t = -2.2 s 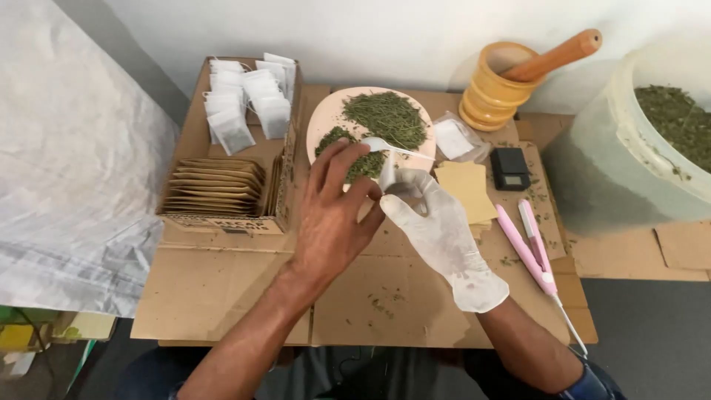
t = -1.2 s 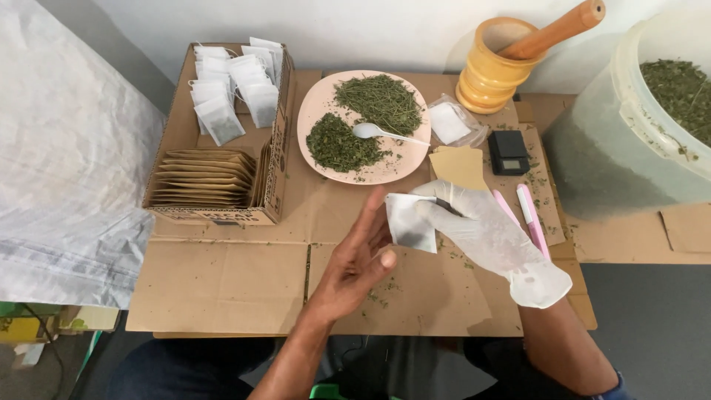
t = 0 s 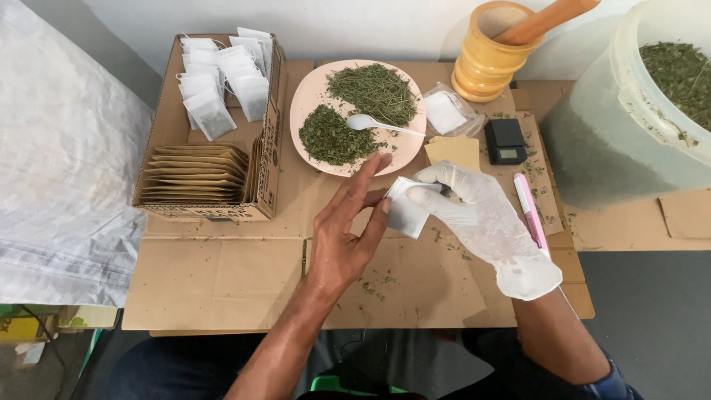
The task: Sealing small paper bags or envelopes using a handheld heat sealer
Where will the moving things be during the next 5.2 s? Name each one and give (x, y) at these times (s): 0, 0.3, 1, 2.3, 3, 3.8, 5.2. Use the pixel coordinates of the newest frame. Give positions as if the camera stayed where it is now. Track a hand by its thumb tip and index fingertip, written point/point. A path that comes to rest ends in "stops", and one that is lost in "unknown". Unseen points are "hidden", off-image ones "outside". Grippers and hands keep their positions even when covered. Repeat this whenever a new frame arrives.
white filled tea bag with string: (408, 207) (408, 207) (407, 206) (411, 218) (393, 211) (378, 213) (401, 234)
pink handheld heat sealer: (531, 219) (531, 219) (531, 219) (531, 219) (526, 220) (517, 203) (424, 222)
left hand: (384, 204)/(376, 156) (390, 203)/(369, 152) (389, 202)/(370, 151) (401, 234)/(380, 177) (388, 222)/(373, 161) (371, 223)/(357, 169) (391, 235)/(401, 193)
right hand: (412, 191)/(411, 188) (411, 199)/(408, 192) (404, 202)/(407, 195) (418, 200)/(413, 139) (513, 235)/(546, 214) (516, 225)/(529, 187) (418, 235)/(420, 204)

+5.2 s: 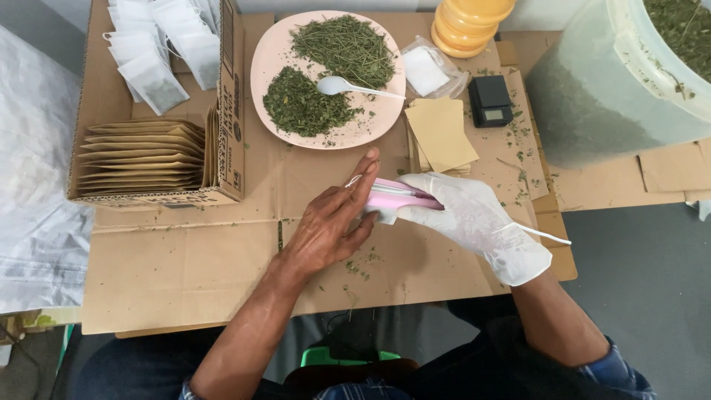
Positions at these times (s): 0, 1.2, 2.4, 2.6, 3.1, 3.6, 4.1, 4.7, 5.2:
white filled tea bag with string: (382, 211) (379, 211) (378, 212) (377, 214) (371, 210) (369, 211) (364, 211) (354, 204) (336, 201)
pink handheld heat sealer: (407, 197) (401, 198) (398, 198) (396, 197) (388, 190) (387, 187) (385, 186) (374, 187) (355, 180)
left hand: (372, 213)/(380, 167) (369, 215)/(376, 166) (369, 214)/(371, 160) (370, 213)/(368, 156) (368, 210)/(354, 148) (364, 207)/(347, 141) (362, 207)/(344, 138) (357, 199)/(329, 131) (338, 189)/(308, 129)
right hand: (401, 211)/(401, 176) (392, 214)/(396, 180) (395, 208)/(398, 179) (393, 207)/(395, 179) (390, 201)/(392, 174) (385, 196)/(390, 170) (381, 195)/(389, 169) (377, 196)/(386, 170) (349, 186)/(366, 160)

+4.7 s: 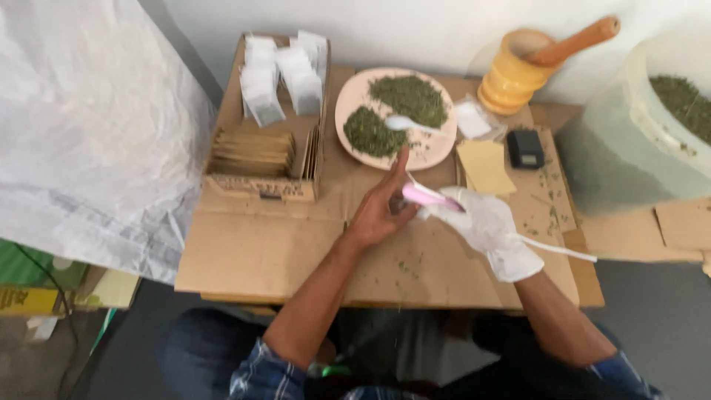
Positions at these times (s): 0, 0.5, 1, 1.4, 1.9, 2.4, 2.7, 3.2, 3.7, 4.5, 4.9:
white filled tea bag with string: (419, 208) (403, 204) (395, 204) (396, 205) (403, 204) stops
pink handheld heat sealer: (433, 199) (423, 189) (415, 190) stops
left hand: (421, 204)/(408, 148) (406, 196)/(391, 145) (398, 196)/(382, 144) (401, 196)/(386, 141) (391, 199)/(388, 144) (395, 194)/(384, 143) (397, 194)/(385, 143) stops
right hand: (431, 209)/(438, 191) (412, 197)/(424, 180) (406, 199)/(415, 181) (411, 199)/(417, 182) (415, 200)/(421, 186) (413, 198)/(419, 184) stops

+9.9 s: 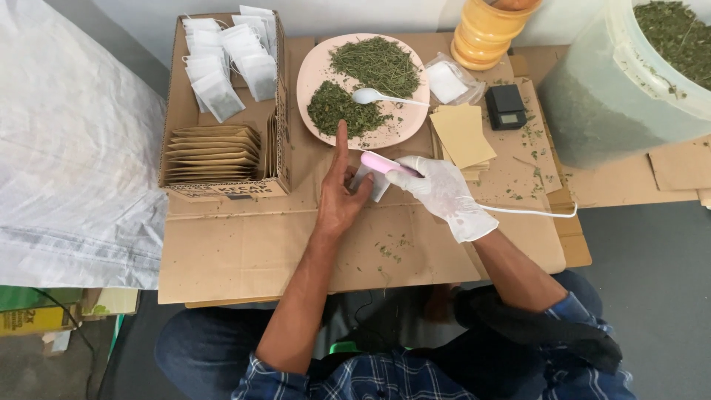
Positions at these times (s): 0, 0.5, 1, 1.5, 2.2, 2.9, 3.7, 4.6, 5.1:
white filled tea bag with string: (373, 182) (373, 184) (374, 183) (372, 182) (372, 183) (373, 184) (351, 163) stops
pink handheld heat sealer: (391, 167) (391, 168) (392, 168) (392, 167) (391, 169) (393, 171) (411, 179) (405, 187) (414, 190)
left hand: (366, 177)/(341, 124) (368, 178)/(344, 124) (369, 177)/(346, 124) (367, 177)/(345, 124) (368, 178)/(345, 123) (370, 178)/(347, 125) (343, 171)/(301, 123) (346, 171)/(310, 124) (347, 171)/(310, 122)
right hand: (389, 173)/(395, 163) (389, 175)/(396, 166) (387, 177)/(394, 162) (387, 176)/(394, 159) (388, 177)/(394, 163) (388, 180)/(395, 164) (404, 195)/(415, 162) (401, 206)/(408, 168) (404, 193)/(412, 162)

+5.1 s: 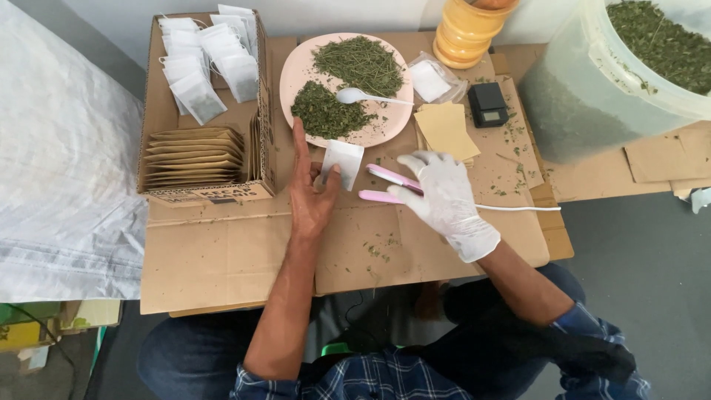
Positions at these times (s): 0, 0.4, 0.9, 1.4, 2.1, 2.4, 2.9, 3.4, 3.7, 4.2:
white filled tea bag with string: (341, 164) (344, 163) (343, 165) (345, 164) (346, 163) (366, 167) (355, 169) (384, 179) (381, 180) (381, 186)
pink handheld heat sealer: (399, 189) (416, 192) stops
brown paper envelope: (447, 131) (443, 132) (444, 131) (444, 122) (439, 119) (405, 171) (391, 174) (378, 205) stops
left hand: (333, 171)/(293, 122) (330, 174)/(298, 129) (331, 174)/(300, 131) (336, 169)/(302, 119) (334, 171)/(299, 123) (356, 168)/(328, 101) (343, 169)/(322, 97) (372, 182)/(377, 113) (369, 182)/(378, 113) (373, 185)/(379, 108)
right hand: (390, 192)/(397, 161) (471, 161)/(453, 141) (456, 165)/(453, 149) (467, 145)/(463, 142) (469, 114)/(465, 110) (424, 143)/(411, 142) (410, 157)/(402, 158) (400, 177)/(379, 169) (392, 169)/(389, 156) (393, 173)/(366, 156)

